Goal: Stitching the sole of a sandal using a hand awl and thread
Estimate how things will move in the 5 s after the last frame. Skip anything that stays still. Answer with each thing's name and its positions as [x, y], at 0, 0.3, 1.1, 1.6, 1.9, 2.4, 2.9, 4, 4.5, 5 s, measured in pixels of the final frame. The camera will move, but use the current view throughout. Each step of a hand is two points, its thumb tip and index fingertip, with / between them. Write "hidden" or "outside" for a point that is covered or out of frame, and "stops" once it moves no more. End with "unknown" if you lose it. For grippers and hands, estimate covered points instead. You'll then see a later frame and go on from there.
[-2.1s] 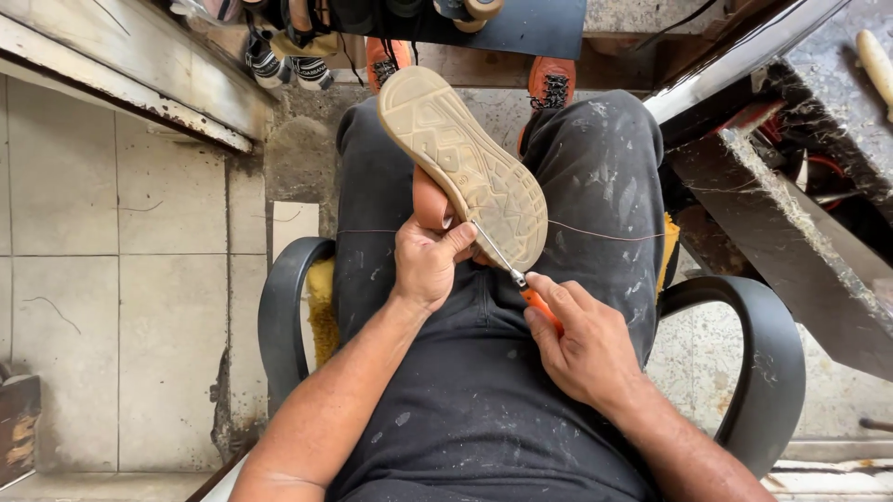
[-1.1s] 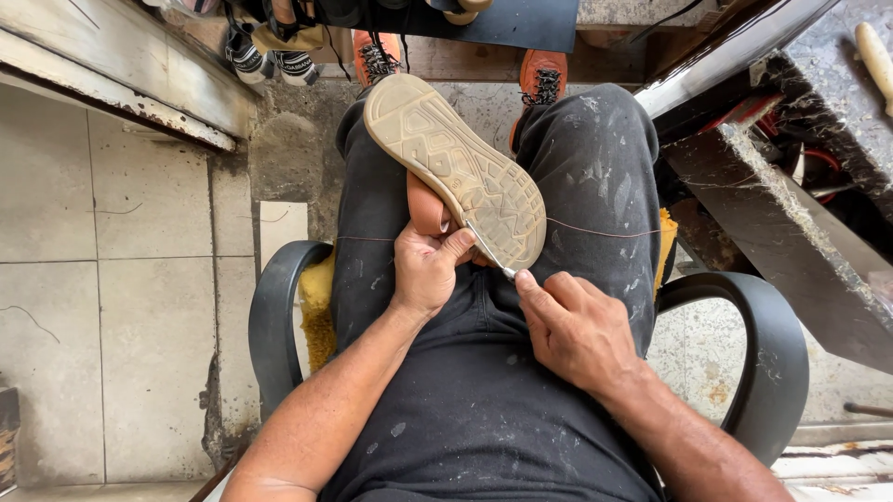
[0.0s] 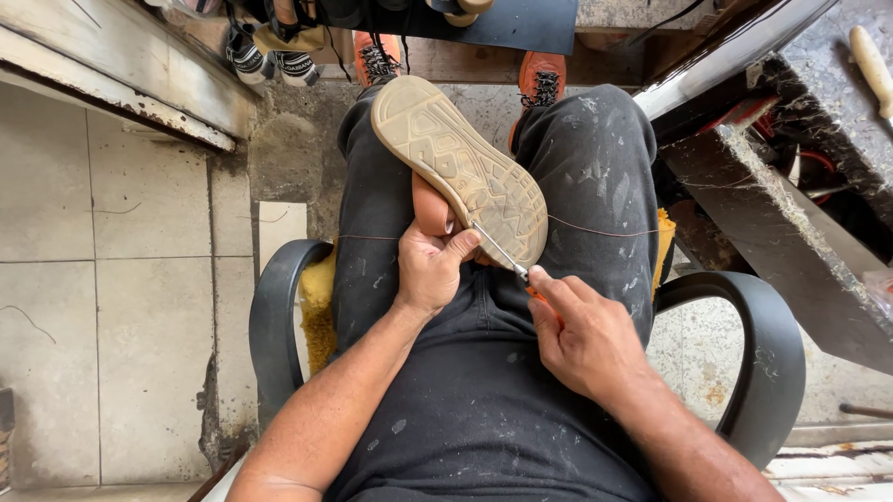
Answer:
brown sandal with tan sole: [459, 172] [462, 174] [460, 173] [461, 176] [465, 177] [464, 174] [463, 185] [559, 223] [551, 214] [549, 213]
orange-handled awl: [532, 286] [545, 270] [534, 290] [536, 286] [541, 277] [532, 269] [558, 261] [569, 299] hidden hidden
left hand: [480, 226]/[461, 223] [480, 228]/[458, 223] [484, 220]/[464, 220] [478, 224]/[460, 222] [478, 228]/[460, 224] [480, 229]/[461, 222] [486, 241]/[461, 236] [517, 302]/[542, 207] [511, 291]/[533, 200] [509, 287]/[533, 194]
right hand: [530, 302]/[526, 275] [556, 284]/[545, 271] [535, 302]/[532, 276] [530, 298]/[526, 271] [545, 296]/[540, 280] [550, 291]/[539, 270] [562, 277]/[563, 265] [627, 336]/[581, 292] [608, 329]/[563, 284] [585, 315]/[552, 279]

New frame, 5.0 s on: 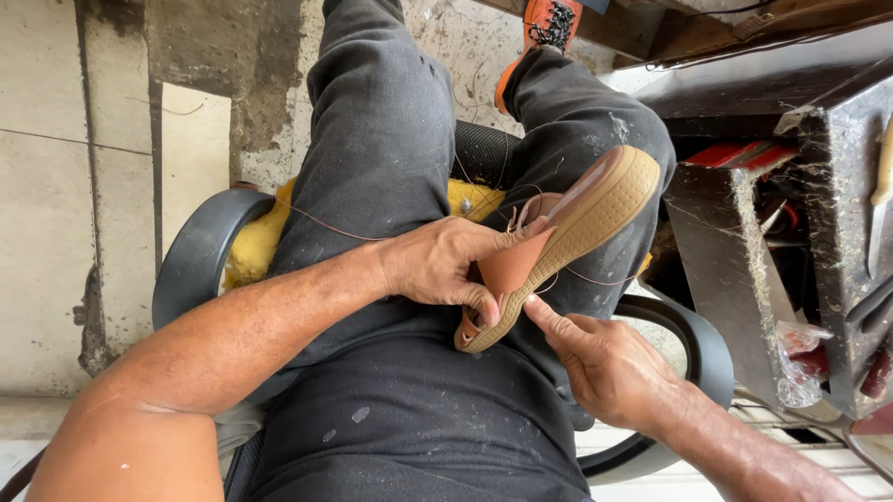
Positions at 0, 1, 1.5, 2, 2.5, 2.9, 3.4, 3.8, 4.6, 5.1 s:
brown sandal with tan sole: [558, 245] [580, 327] [578, 327] [660, 480] [655, 458] [629, 462] outside outside [592, 436] [564, 423]
orange-handled awl: hidden hidden hidden [658, 340] hidden hidden hidden hidden [786, 433] [535, 381]
thin brown thread: [342, 233] [342, 233] [342, 233] [338, 273] [402, 252] [521, 459] [400, 313] [375, 296] [601, 355] [546, 315]
left hand: [495, 320]/[543, 214] [461, 267]/[460, 210] [458, 267]/[448, 235] [508, 293]/[479, 193] [331, 266]/[331, 263] [468, 435]/[478, 434] [537, 366]/[535, 282] [519, 355]/[508, 300] [503, 316]/[492, 242] [481, 289]/[482, 225]
right hand: [556, 343]/[531, 299] [552, 336]/[518, 290] [542, 326]/[504, 283] [538, 289]/[550, 283] [588, 301]/[591, 296] [582, 308]/[587, 306] [569, 306]/[571, 303] [547, 316]/[552, 304] [604, 363]/[649, 355] [532, 335]/[559, 321]

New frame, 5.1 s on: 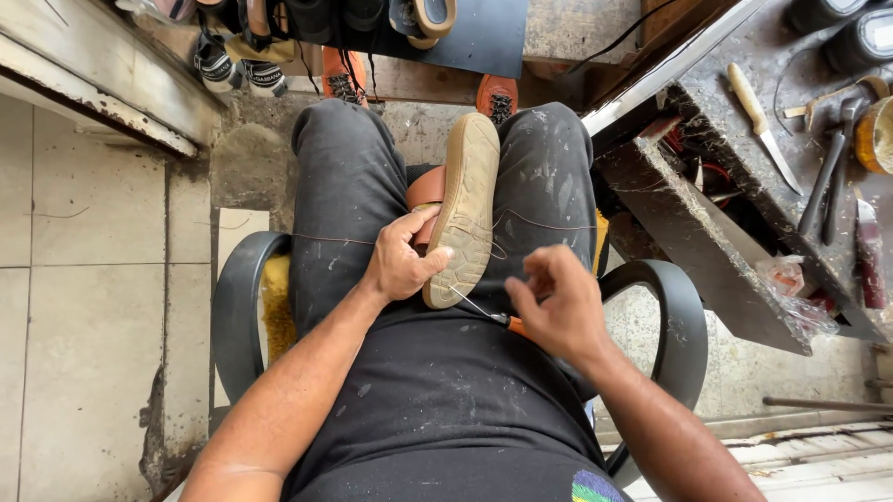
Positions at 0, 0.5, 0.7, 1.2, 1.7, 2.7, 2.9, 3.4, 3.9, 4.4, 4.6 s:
brown sandal with tan sole: [460, 212] [469, 210] [473, 209] [470, 218] [425, 227] [477, 217] stops
thin brown thread: [502, 248] [497, 244] [498, 271] [521, 268] [469, 240] [502, 256] [404, 239] [410, 237] [481, 237] stops
left hand: [456, 254]/[447, 208] [465, 261]/[452, 211] [457, 258]/[443, 225] [451, 257]/[419, 252] [448, 268]/[404, 251] [177, 236]/[133, 221] [255, 263]/[231, 223] [333, 250]/[344, 237] [405, 252]/[402, 245] [391, 235]/[371, 260] [366, 224]/[365, 260]
right hand: [508, 286]/[525, 266] [505, 257]/[516, 237] [513, 327]/[521, 309] [581, 300]/[584, 302] [484, 259]/[491, 259] [654, 318]/[658, 347] [635, 307]/[638, 329] [650, 330]/[657, 356] [592, 347]/[599, 361] [602, 349]/[612, 363] [593, 355]/[606, 370]

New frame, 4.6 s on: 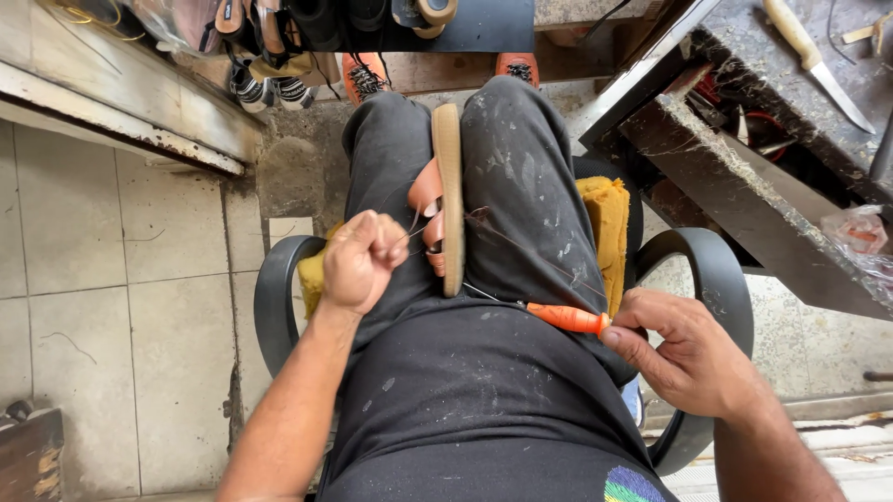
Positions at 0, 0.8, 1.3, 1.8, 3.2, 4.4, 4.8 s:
brown sandal with tan sole: [442, 199] [442, 199] [442, 199] [442, 199] [462, 177] [435, 183] [437, 185]
orange-handled awl: [547, 312] [547, 312] [547, 312] [547, 312] [565, 316] [544, 296] [545, 297]
thin brown thread: [479, 219] [489, 257] [489, 253] [508, 208] [508, 208] [427, 184] [435, 179]
left hand: [372, 218]/[375, 253] [234, 295]/[244, 333] [208, 302]/[214, 344] [123, 283]/[68, 273] [447, 199]/[438, 203] [448, 210]/[449, 204] [452, 220]/[450, 207]
right hand: [607, 332]/[624, 348] [558, 441]/[581, 449] [576, 395]/[612, 409] [712, 266]/[769, 209] [586, 340]/[571, 313] [557, 316]/[543, 292] [556, 317]/[542, 292]

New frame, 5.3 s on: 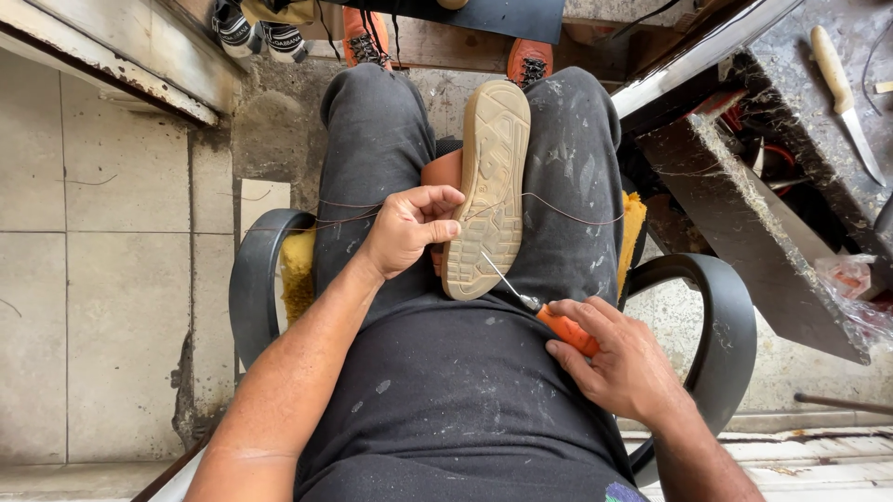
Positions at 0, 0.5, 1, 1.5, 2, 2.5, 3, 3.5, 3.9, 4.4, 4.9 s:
brown sandal with tan sole: [484, 190] [463, 168] [466, 169] [467, 168] [469, 168] [470, 169] [502, 197] [523, 209] [505, 202] [507, 196] [507, 195]
orange-handled awl: [553, 319] [528, 295] [515, 298] [516, 298] [516, 299] [522, 286] [568, 305] [576, 315] [555, 304] [512, 275] [499, 265]
left hand: [459, 232]/[461, 201] [455, 212]/[442, 181] [456, 217]/[441, 185] [457, 217]/[442, 185] [456, 218]/[442, 185] [459, 219]/[445, 186] [483, 269]/[486, 215] [486, 287]/[506, 235] [480, 283]/[501, 225] [480, 280]/[498, 233] [479, 278]/[495, 236]
right hand: [553, 343]/[552, 310] [532, 316]/[530, 284] [512, 315]/[509, 282] [514, 314]/[510, 281] [514, 318]/[508, 284] [527, 301]/[517, 272] [584, 311]/[561, 280] [601, 327]/[573, 300] [581, 313]/[553, 288] [552, 305]/[523, 268] [539, 302]/[508, 265]

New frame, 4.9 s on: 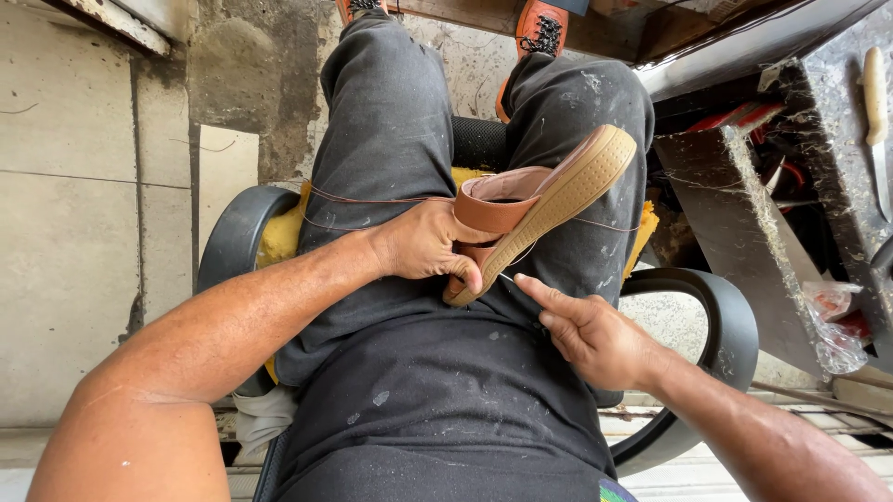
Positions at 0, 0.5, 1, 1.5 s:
left hand: [488, 290]/[510, 246] [490, 285]/[511, 243] [489, 282]/[511, 240] [497, 293]/[475, 265]

